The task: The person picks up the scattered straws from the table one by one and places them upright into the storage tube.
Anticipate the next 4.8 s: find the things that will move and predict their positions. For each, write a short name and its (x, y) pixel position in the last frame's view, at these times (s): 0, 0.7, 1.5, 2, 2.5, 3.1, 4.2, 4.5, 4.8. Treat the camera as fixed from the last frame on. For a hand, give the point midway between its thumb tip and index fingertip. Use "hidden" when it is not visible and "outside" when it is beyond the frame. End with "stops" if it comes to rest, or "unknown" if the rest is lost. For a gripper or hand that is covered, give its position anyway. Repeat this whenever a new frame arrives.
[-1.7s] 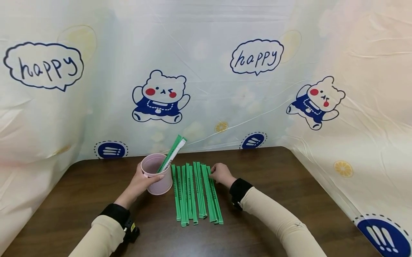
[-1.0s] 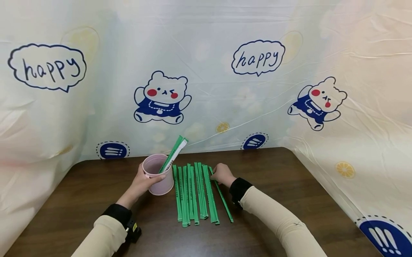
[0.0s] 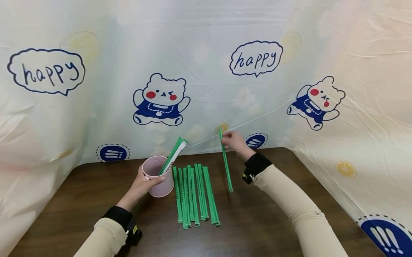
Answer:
green wrapped straw: (226, 161) (194, 115) (169, 146) (170, 155) (165, 153) stops
right hand: (216, 138) (194, 97) (167, 134) (169, 149) (171, 152) (188, 155) (205, 178) (205, 179) (205, 171)

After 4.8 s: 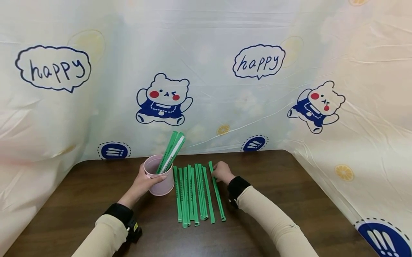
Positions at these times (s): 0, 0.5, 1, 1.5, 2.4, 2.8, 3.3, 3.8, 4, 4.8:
green wrapped straw: (217, 191) (207, 155) (181, 137) (175, 151) (173, 154) hidden hidden hidden hidden hidden
green wrapped straw: (209, 194) (209, 194) (209, 194) (209, 194) (209, 194) (209, 194) (208, 194) (213, 194) (215, 193) (203, 153)
right hand: (205, 171) (204, 134) (183, 121) (174, 145) (176, 151) (194, 159) (202, 176) (201, 177) (202, 178) (199, 135)

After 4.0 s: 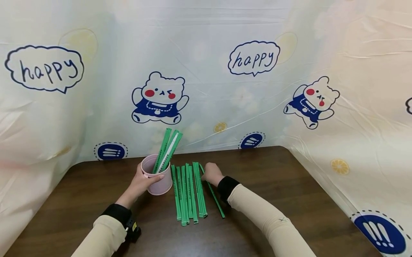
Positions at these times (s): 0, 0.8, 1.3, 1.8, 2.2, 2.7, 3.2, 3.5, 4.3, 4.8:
green wrapped straw: (213, 191) (201, 152) (172, 138) (166, 151) (167, 152) (171, 152) hidden hidden hidden hidden
green wrapped straw: (201, 189) (201, 189) (201, 189) (201, 189) (201, 189) (201, 189) (201, 189) (200, 189) (209, 188) (194, 133)
right hand: (200, 177) (196, 133) (172, 126) (164, 149) (164, 153) (171, 153) (187, 167) (195, 172) (199, 172) (196, 117)

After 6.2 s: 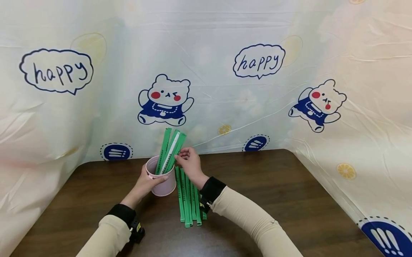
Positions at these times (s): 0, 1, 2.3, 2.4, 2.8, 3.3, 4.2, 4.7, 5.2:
green wrapped straw: (201, 192) (201, 192) (209, 191) (210, 189) (210, 151) (189, 131) (176, 151) stops
right hand: (171, 154) (191, 165) (197, 177) (197, 174) (204, 134) (189, 121) (173, 148) (182, 150) (192, 178)

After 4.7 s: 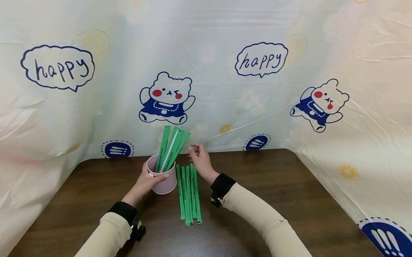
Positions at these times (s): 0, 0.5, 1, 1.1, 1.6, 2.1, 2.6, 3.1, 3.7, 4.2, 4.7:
green wrapped straw: (197, 195) (197, 195) (201, 192) (201, 192) (209, 178) (200, 127) (176, 140) (174, 148) (173, 151) (173, 150) hidden
right hand: (183, 149) (193, 177) (193, 176) (192, 176) (200, 160) (199, 112) (174, 129) (171, 143) (170, 152) (183, 149) (187, 172)

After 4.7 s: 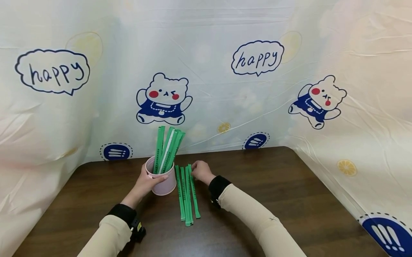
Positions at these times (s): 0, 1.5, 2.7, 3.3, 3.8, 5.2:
green wrapped straw: (194, 191) (202, 136) (173, 151) (174, 153) (173, 152) hidden
green wrapped straw: (189, 195) (189, 195) (189, 195) (189, 195) (189, 195) (202, 178)
right hand: (186, 173) (199, 118) (170, 144) (174, 148) (182, 166) (194, 159)

